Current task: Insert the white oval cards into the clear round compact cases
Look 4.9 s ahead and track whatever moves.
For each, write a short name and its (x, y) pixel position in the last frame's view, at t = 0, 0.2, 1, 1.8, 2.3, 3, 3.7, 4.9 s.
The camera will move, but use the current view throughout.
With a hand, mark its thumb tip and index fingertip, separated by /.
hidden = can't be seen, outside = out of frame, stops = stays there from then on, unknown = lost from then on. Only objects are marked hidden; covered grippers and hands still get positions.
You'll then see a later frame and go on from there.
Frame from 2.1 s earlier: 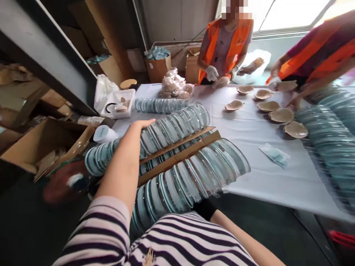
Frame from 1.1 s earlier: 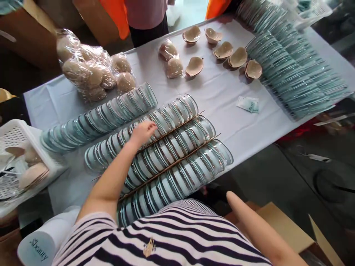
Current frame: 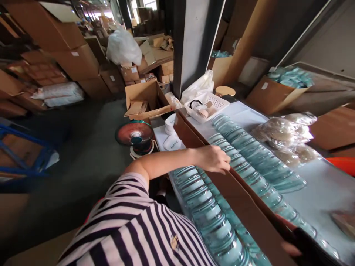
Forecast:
long cardboard divider strip: (233, 176) (203, 148) (139, 107) stops
long cardboard divider strip: (236, 198) (202, 167) (140, 110) (143, 107) stops
left hand: (226, 172)/(223, 168) (190, 139)/(192, 133) (139, 114)/(138, 113) (172, 118)/(170, 112) (173, 108)/(170, 102) (181, 160)/(186, 156) (180, 155)/(185, 153) (180, 153)/(181, 153)

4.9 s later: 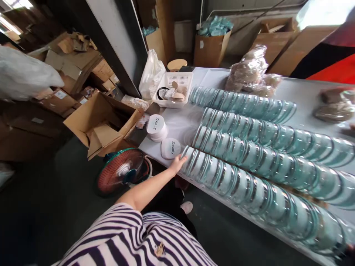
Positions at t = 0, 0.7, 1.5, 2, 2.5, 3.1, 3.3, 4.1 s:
row of nested clear compact cases: (258, 196) (249, 190) (242, 185) (261, 196) (261, 197) (268, 195) (267, 194) (263, 195)

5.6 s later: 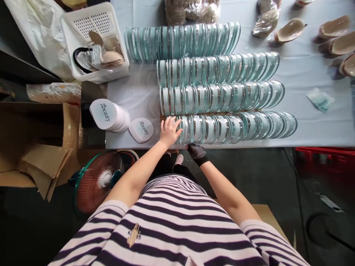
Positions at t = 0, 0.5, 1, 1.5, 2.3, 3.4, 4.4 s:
left hand: (182, 129)/(181, 120) (192, 135)/(193, 121) (191, 135)/(192, 121) (204, 136)/(205, 121) (204, 138)/(205, 122) (216, 138)/(216, 122) (228, 136)/(228, 121)
right hand: (188, 146)/(186, 145) (194, 118)/(194, 118) (194, 148)/(191, 145) (208, 118)/(205, 116) (209, 147)/(204, 145) (220, 145)/(214, 142) (225, 146)/(220, 143)

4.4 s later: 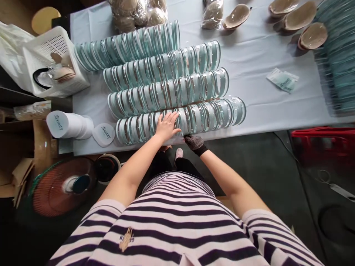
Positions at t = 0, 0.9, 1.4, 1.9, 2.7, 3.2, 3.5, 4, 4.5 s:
left hand: (180, 129)/(178, 114) (194, 127)/(193, 112) (192, 128)/(191, 112) (206, 126)/(202, 111) (204, 127)/(202, 111) (219, 122)/(216, 106) (219, 121)/(214, 107) (216, 122)/(215, 107) (231, 120)/(230, 104)
right hand: (184, 140)/(183, 138) (193, 110)/(192, 110) (198, 140)/(193, 139) (204, 108)/(202, 105) (207, 138)/(203, 136) unknown

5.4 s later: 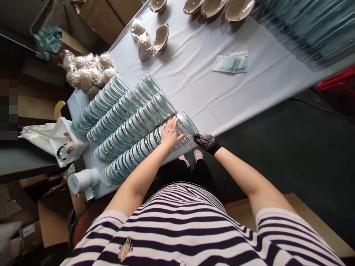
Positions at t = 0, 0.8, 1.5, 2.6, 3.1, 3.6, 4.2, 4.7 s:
stack of white oval cards: hidden (99, 181) (111, 174) (131, 152) (159, 130) (171, 112) (172, 112) (168, 117)
white oval card: hidden hidden hidden hidden (176, 136) (176, 131) (169, 126) (169, 126)
left hand: (184, 134)/(177, 118) (107, 185)/(105, 182) (108, 178)/(111, 175) (130, 159)/(136, 152) (160, 134)/(160, 127) (171, 116)/(171, 110) (172, 116)/(172, 111) (171, 122)/(171, 117)
right hand: (196, 140)/(194, 139) (109, 183)/(107, 180) (119, 176)/(114, 168) (141, 155)/(147, 138) (199, 137)/(202, 133) (196, 133)/(201, 131) (191, 133)/(191, 134) (176, 116)/(180, 106)

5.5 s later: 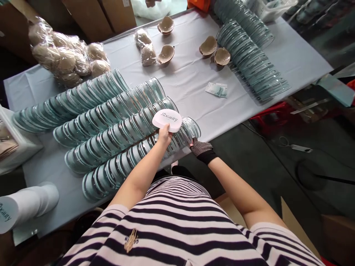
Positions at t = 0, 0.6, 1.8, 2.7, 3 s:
stack of white oval cards: (167, 120) (167, 120) (159, 121) stops
white oval card: hidden hidden (189, 142) (175, 140) (176, 139)
left hand: (169, 123)/(166, 118) (169, 123)/(167, 119) (162, 126)/(160, 120) stops
right hand: (189, 142)/(192, 140) (185, 142)/(183, 142) (196, 145)/(195, 141) (176, 148)/(173, 148) (177, 129)/(177, 129)

